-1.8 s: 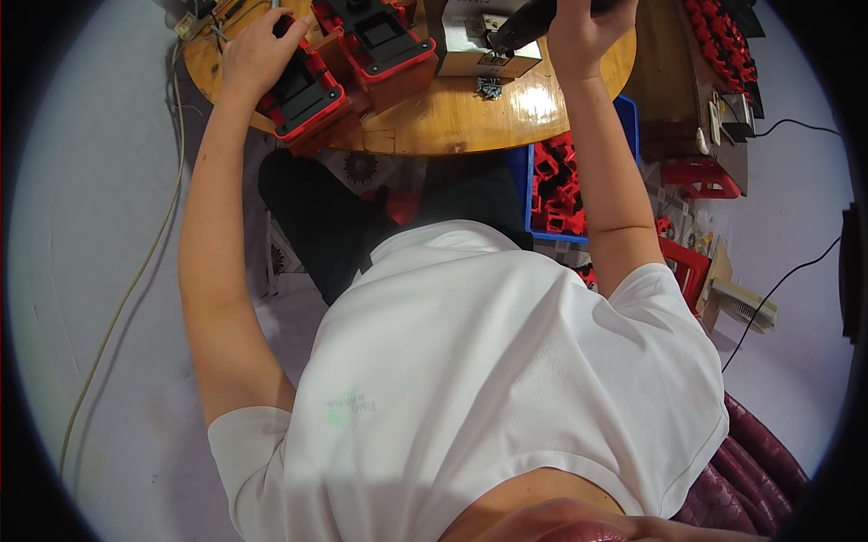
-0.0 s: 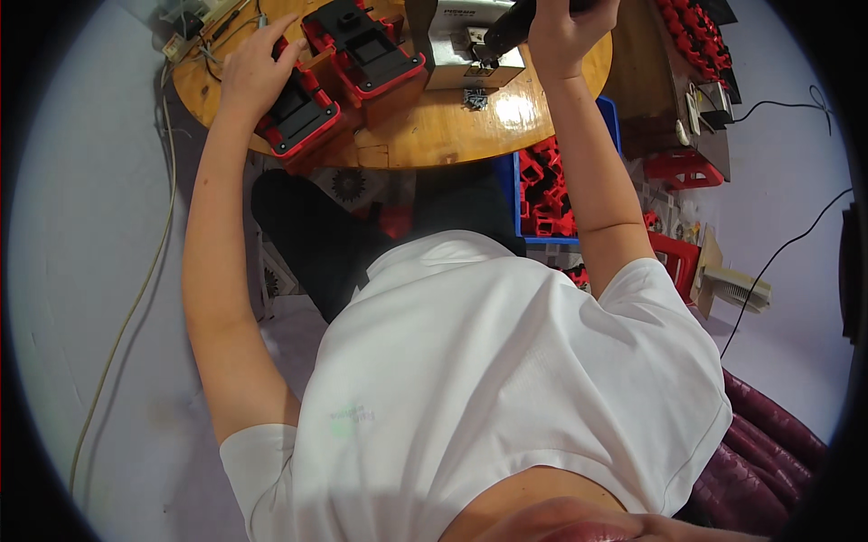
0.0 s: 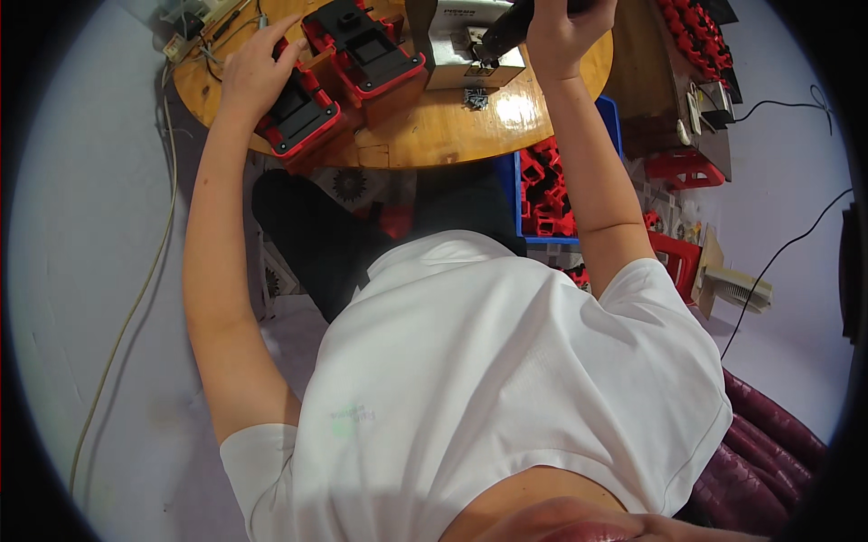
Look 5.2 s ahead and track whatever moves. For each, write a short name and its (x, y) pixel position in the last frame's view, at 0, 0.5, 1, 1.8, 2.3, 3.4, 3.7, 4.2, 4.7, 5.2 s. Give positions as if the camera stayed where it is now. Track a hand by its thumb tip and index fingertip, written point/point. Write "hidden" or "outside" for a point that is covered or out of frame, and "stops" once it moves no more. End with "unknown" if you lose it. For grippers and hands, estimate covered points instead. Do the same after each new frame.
black electric screwdriver: (518, 23) outside outside (504, 5) (489, 8) (494, 5) (495, 4) (496, 21) (478, 12) (503, 17)
left hand: (300, 40)/(295, 15) (302, 46)/(308, 14) (310, 47)/(309, 21) (304, 46)/(306, 17) (303, 44)/(298, 17) (314, 41)/(303, 11) (309, 46)/(306, 17) (305, 44)/(289, 14) (301, 45)/(276, 37) (302, 46)/(272, 37)

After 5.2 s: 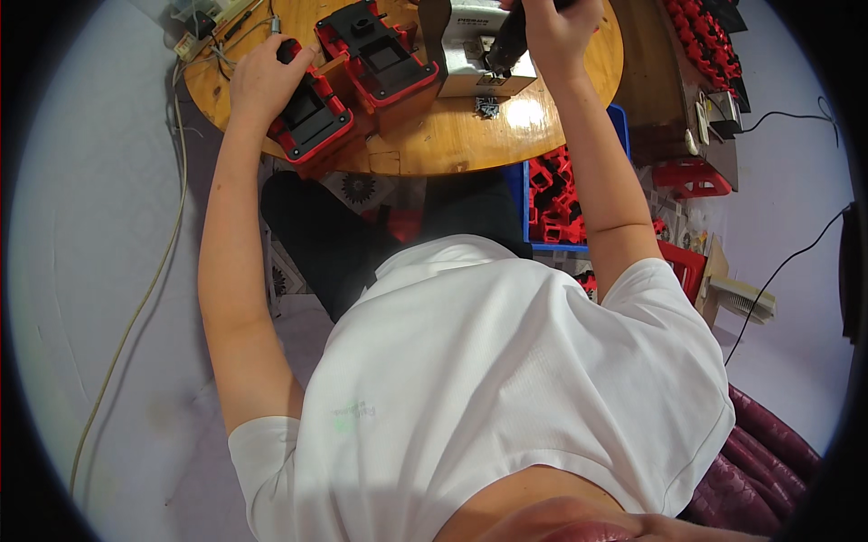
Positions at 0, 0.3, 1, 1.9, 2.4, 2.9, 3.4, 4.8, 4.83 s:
black electric screwdriver: (517, 30) (404, 1) (271, 34) (537, 26) outside (211, 43) (205, 65) (445, 51) (431, 59)
red and black toy car body: (306, 108) (306, 108) (306, 108) (306, 108) (306, 108) (306, 108) (306, 108) (252, 116) (263, 129)
left hand: (315, 50)/(285, 40) (306, 67)/(263, 41) (326, 59)/(278, 61) (317, 59)/(276, 58) (303, 64)/(257, 35) (306, 80)/(278, 73) (309, 82)/(280, 76) (251, 52)/(295, 30) (272, 51)/(308, 41)
right hand: outside outside outside outside outside outside (146, 11)/outside (409, 9)/(414, 17) (403, 17)/(409, 24)

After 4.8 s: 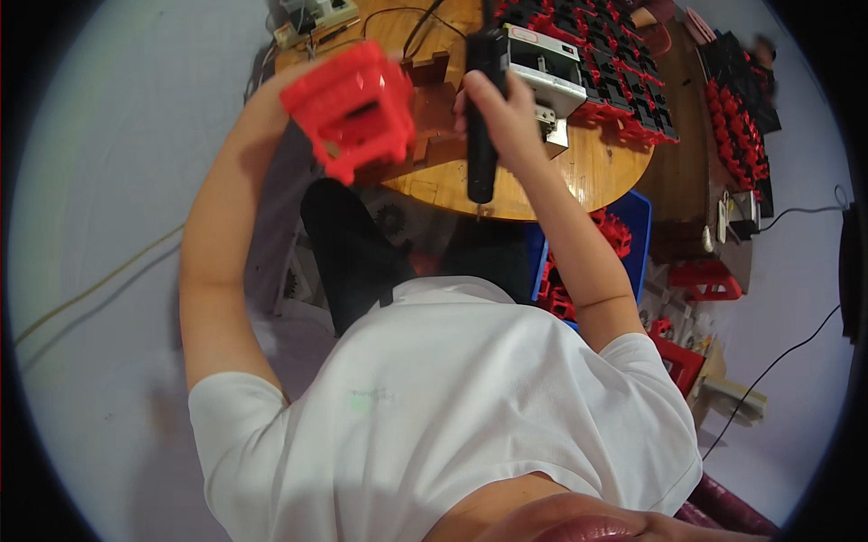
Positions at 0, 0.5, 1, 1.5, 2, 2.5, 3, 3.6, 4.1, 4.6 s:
black electric screwdriver: (483, 108) (454, 111) (437, 102) (427, 93) (416, 84) (439, 83) (419, 72) (404, 99) (459, 112) (577, 97)
red and black toy car body: (353, 111) (374, 147) (351, 17) (648, 179) (607, 264) hidden hidden hidden hidden hidden
red and black toy car body: hidden hidden (364, 89) (629, 200) hidden hidden hidden hidden hidden hidden
red and black toy car body: hidden hidden hidden hidden hidden (656, 112) (656, 102) (649, 106) outside (375, 62)
red and black toy car body: hidden hidden hidden hidden hidden (679, 131) (678, 124) (674, 130) outside (447, 72)
left hand: (369, 63)/(395, 66) (426, 111)/(402, 133) (349, 21)/(353, 10) (680, 124)/(660, 130) (636, 226)/(602, 224) (641, 225)/(628, 204) (653, 146)/(657, 127) (656, 153)/(661, 137) outside (430, 124)/(434, 87)
right hand: (469, 69)/(473, 77) (431, 97)/(445, 84) (414, 77)/(432, 73) (400, 92)/(417, 85) (407, 104)/(420, 95) (423, 96)/(435, 87) (413, 133)/(411, 109) (394, 144)/(391, 118) (439, 96)/(442, 93) (601, 68)/(568, 54)

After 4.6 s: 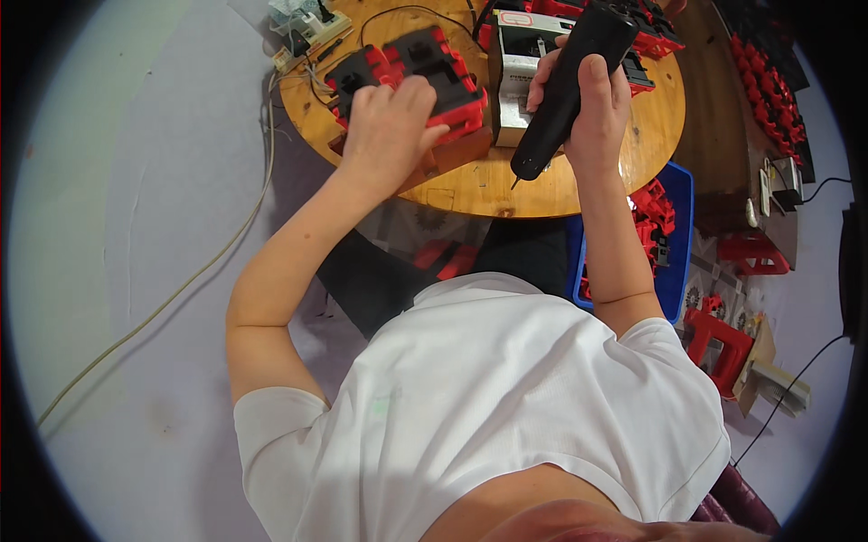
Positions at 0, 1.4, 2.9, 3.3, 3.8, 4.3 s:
black electric screwdriver: (572, 89) (582, 88) (475, 95) (476, 97) (556, 106) (563, 102)
red and black toy car body: (361, 84) (379, 151) stops
red and black toy car body: (437, 79) (444, 107) stops
left hand: (434, 132)/(428, 95) (408, 72)/(388, 40) (403, 91)/(398, 63) stops
right hand: (591, 52)/(555, 38) (610, 53)/(608, 40) (497, 13)/outside (495, 5)/outside (591, 44)/(594, 38) (599, 45)/(603, 37)

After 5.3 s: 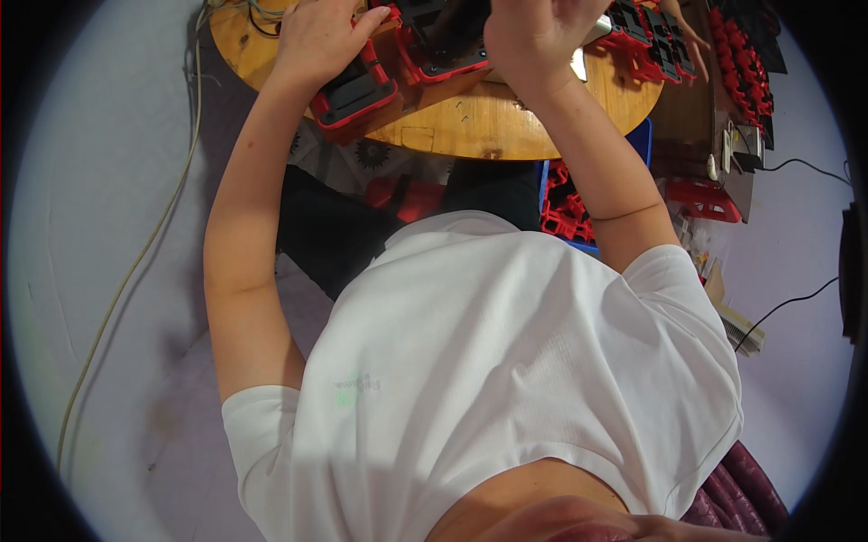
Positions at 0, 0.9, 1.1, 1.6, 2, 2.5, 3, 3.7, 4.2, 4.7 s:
black electric screwdriver: (464, 22) (587, 47) (515, 33) (403, 36) (433, 43) (591, 45) (397, 38) (299, 80) (448, 50) (591, 51)
left hand: (376, 12)/outside (373, 10)/outside (384, 5)/outside (381, 7)/outside (379, 5)/outside (378, 11)/outside (399, 1)/outside (390, 6)/outside (380, 11)/outside (375, 10)/outside
right hand: outside outside outside outside outside (653, 3)/outside outside (306, 1)/outside outside (654, 5)/outside

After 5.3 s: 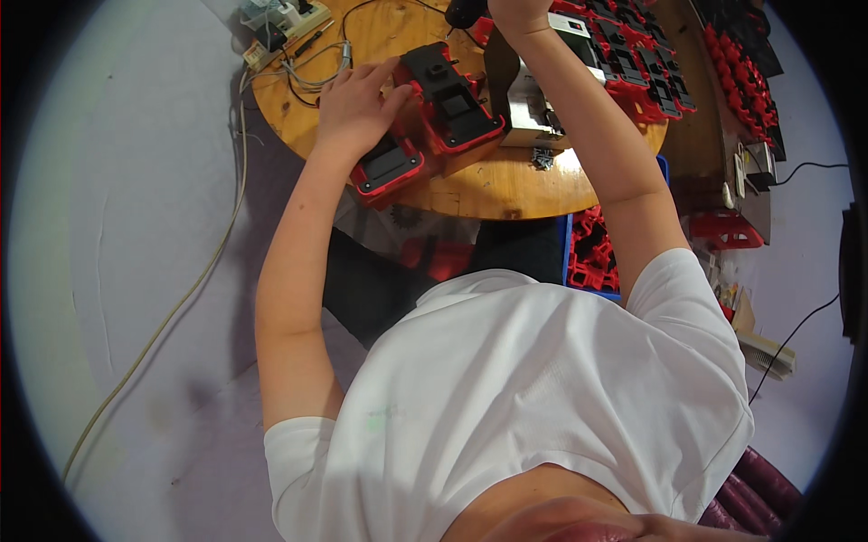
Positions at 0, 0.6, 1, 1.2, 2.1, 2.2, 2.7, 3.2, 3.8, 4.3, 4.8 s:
black electric screwdriver: (467, 11) (449, 20) (555, 74) (586, 95) (400, 41) (399, 42) (403, 41) (624, 118) (596, 100) (444, 52) (355, 47)
left hand: (405, 89)/(392, 59) (410, 92)/(395, 62) (405, 88)/(392, 59) (403, 87)/(391, 58) (412, 89)/(382, 55) (414, 89)/(383, 57) (409, 86)/(379, 56) (403, 86)/(381, 58) (400, 87)/(377, 61) (379, 107)/(335, 81) (392, 104)/(341, 84)
right hand: outside outside outside (617, 40)/(619, 29) outside outside outside (635, 61)/(636, 53) (617, 57)/(631, 39) outside outside

